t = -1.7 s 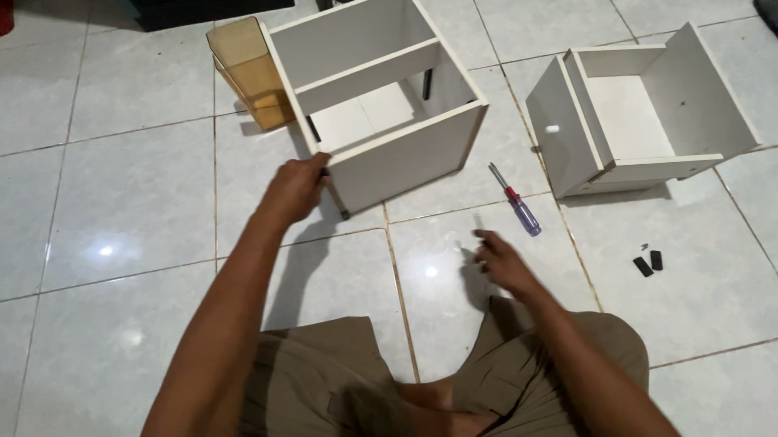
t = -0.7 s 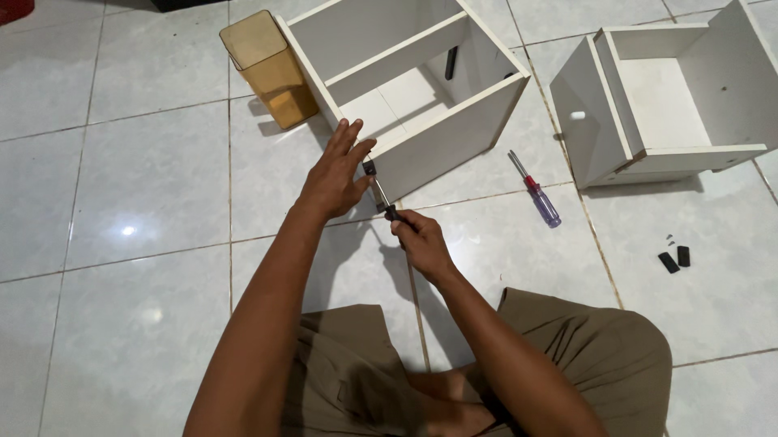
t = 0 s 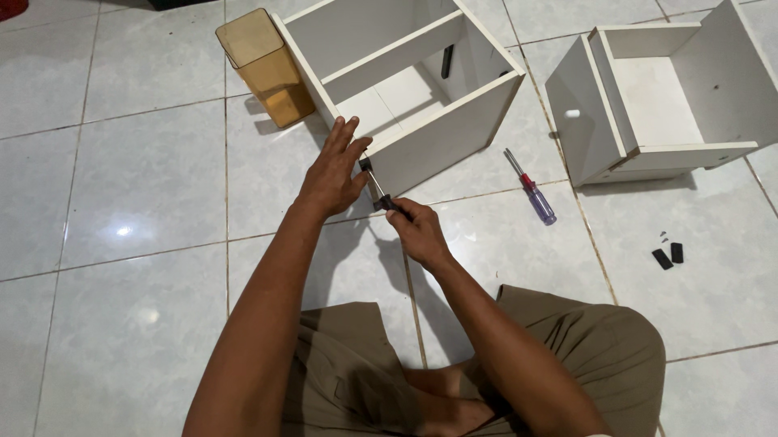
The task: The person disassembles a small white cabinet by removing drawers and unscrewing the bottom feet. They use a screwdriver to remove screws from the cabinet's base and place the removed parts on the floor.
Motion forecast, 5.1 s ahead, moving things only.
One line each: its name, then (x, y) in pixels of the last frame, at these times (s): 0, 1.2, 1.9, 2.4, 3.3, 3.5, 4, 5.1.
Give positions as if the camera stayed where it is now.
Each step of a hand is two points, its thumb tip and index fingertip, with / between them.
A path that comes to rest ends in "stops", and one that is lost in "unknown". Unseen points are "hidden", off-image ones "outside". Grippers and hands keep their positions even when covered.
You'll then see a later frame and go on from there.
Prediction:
left hand: (365, 176)/(369, 143) (362, 177)/(370, 145) (363, 178)/(370, 145) (362, 176)/(372, 145) (360, 178)/(371, 147) (363, 178)/(372, 147) (357, 185)/(370, 145) (366, 171)/(369, 176)
right hand: (389, 214)/(385, 210) (382, 194)/(387, 199) (391, 189)/(390, 192) (390, 195)/(384, 194) (395, 198)/(390, 196) (390, 200)/(402, 192) (393, 200)/(399, 194) (383, 205)/(400, 191)

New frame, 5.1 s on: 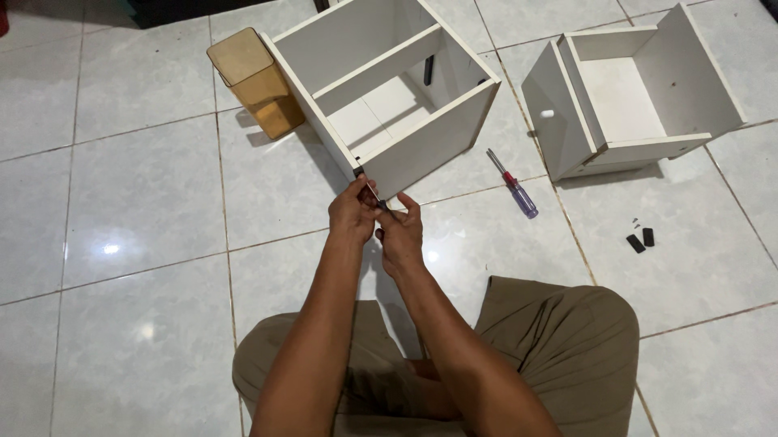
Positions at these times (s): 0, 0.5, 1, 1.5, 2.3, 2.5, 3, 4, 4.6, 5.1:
black-handled screwdriver: (379, 204) (415, 211) (439, 197) (615, 244) (397, 212) (359, 184) (372, 196) (544, 213) (389, 233) (387, 234)
black plastic cabinet foot: (359, 172) (359, 172) (359, 172) (359, 172) (359, 172) (353, 168) (469, 198) (640, 241) stops
left hand: (363, 176)/(366, 181) (366, 182)/(372, 183) (405, 211)/(407, 207) (367, 145)/(355, 133) (356, 150)/(362, 148) (351, 149)/(359, 150) (363, 149)/(365, 146) (372, 156)/(367, 151) (381, 171)/(371, 156) (381, 172)/(369, 160)
right hand: (381, 208)/(396, 194) (392, 215)/(389, 215) (425, 206)/(423, 208) (619, 252)/(624, 253) (376, 218)/(393, 208) (349, 190)/(364, 180) (368, 201)/(381, 194) (550, 223)/(546, 212) (391, 242)/(394, 242) (390, 241)/(394, 241)

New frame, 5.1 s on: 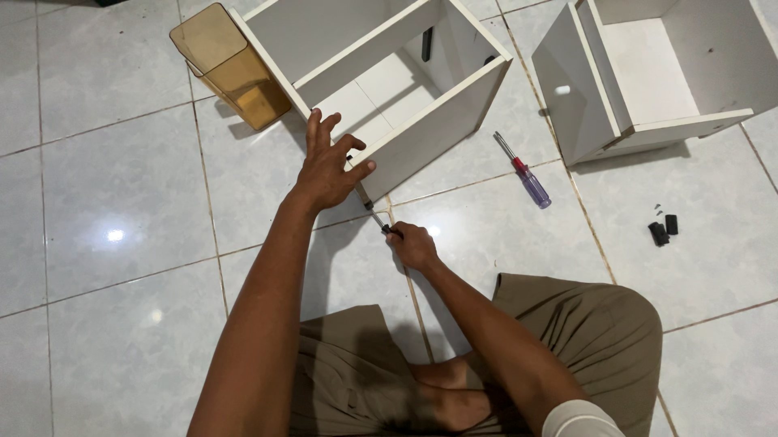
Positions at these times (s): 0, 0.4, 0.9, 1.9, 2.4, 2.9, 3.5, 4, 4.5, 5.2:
white cabinet frame: (373, 83) (374, 82) (373, 81) (373, 79) (366, 77) (366, 77) (359, 58) (362, 59) (371, 53) (369, 51)
black-handled screwdriver: (385, 227) (386, 226) (385, 226) (388, 224) (384, 223) (384, 222) (352, 213) (344, 217) stops
left hand: (374, 167)/(360, 152) (373, 167)/(360, 152) (374, 166)/(360, 152) (375, 163)/(357, 159) (391, 223)/(397, 245) (393, 220)/(394, 231) (358, 216)/(356, 223) (350, 218)/(346, 225) (348, 212)/(341, 220) (350, 212)/(352, 217)
right hand: (388, 235)/(392, 234) (390, 234)/(392, 233) (389, 235)/(392, 233) (391, 233)/(396, 235) (398, 231)/(402, 231) (400, 170)/(408, 127) (398, 138)/(381, 109) (438, 112)/(455, 85) (438, 112)/(456, 93) (438, 112)/(456, 93)

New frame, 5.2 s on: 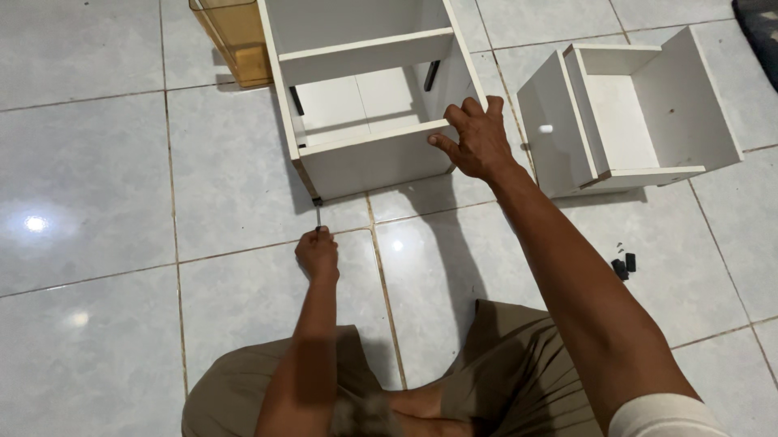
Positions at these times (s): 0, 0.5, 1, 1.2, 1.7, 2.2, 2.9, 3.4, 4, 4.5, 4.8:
black-handled screwdriver: (319, 227) (319, 225) (322, 227) (320, 228) (320, 226) (319, 228) (321, 227) (321, 224) (318, 225) (300, 218) (301, 207)
left hand: (326, 229)/(327, 234) (318, 226)/(326, 235) (318, 226)/(329, 235) (327, 225)/(323, 236) (322, 227)/(329, 238) (324, 224)/(320, 235) (325, 224)/(320, 237) (324, 227)/(329, 237) (323, 226)/(321, 231) (322, 208)/(322, 215) (319, 205)/(324, 205)

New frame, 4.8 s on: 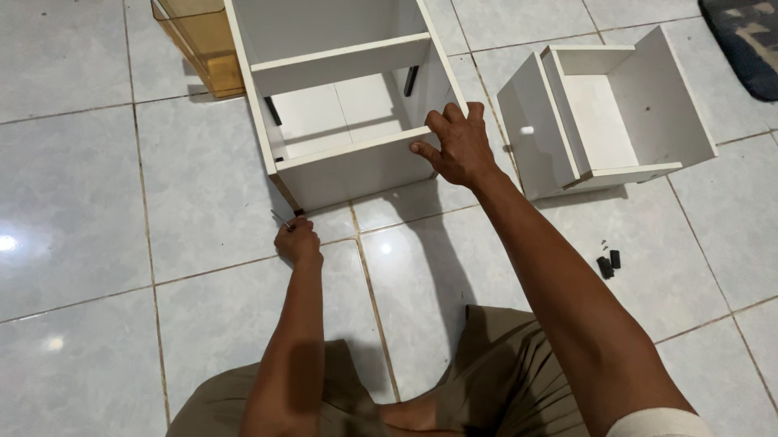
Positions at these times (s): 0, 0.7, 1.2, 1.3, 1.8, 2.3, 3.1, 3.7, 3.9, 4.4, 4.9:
black-handled screwdriver: (283, 222) (288, 221) (288, 224) (289, 226) (306, 240) stops
left hand: (302, 219)/(307, 219) (305, 215)/(310, 219) (301, 222)/(309, 224) (296, 228)/(303, 232) (308, 241)/(308, 242) (308, 240)/(309, 241) (309, 237)/(311, 241) (311, 240)/(306, 246) (311, 237)/(300, 243) (314, 239)/(303, 245) (310, 236)/(310, 247)

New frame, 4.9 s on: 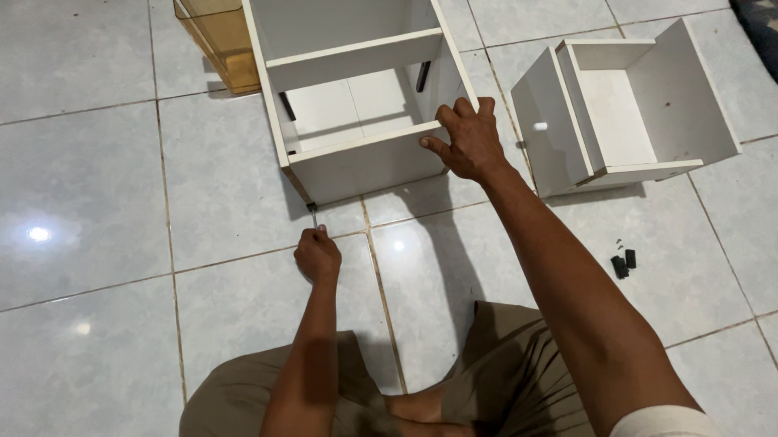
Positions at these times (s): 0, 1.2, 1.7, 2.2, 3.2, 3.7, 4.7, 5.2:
black-handled screwdriver: (316, 227) (310, 216) hidden hidden (374, 256) (375, 269) (392, 279) (387, 276)
black plastic cabinet foot: (311, 206) (311, 206) (311, 206) (311, 206) (311, 206) (311, 206) (306, 205) (376, 220)
left hand: (321, 226)/(321, 237) (320, 213)/(311, 219) (314, 208)/(316, 217) (311, 214)/(314, 218) (365, 235)/(371, 232) (317, 211)/(302, 213) (314, 204)/(307, 213) (378, 228)/(374, 217)
right hand: (423, 142)/(443, 123) (425, 140)/(445, 121) (425, 141)/(445, 123) (425, 141)/(445, 122) (390, 206)/(370, 214) (378, 219)/(377, 240) (383, 231)/(389, 248) (390, 222)/(382, 240)

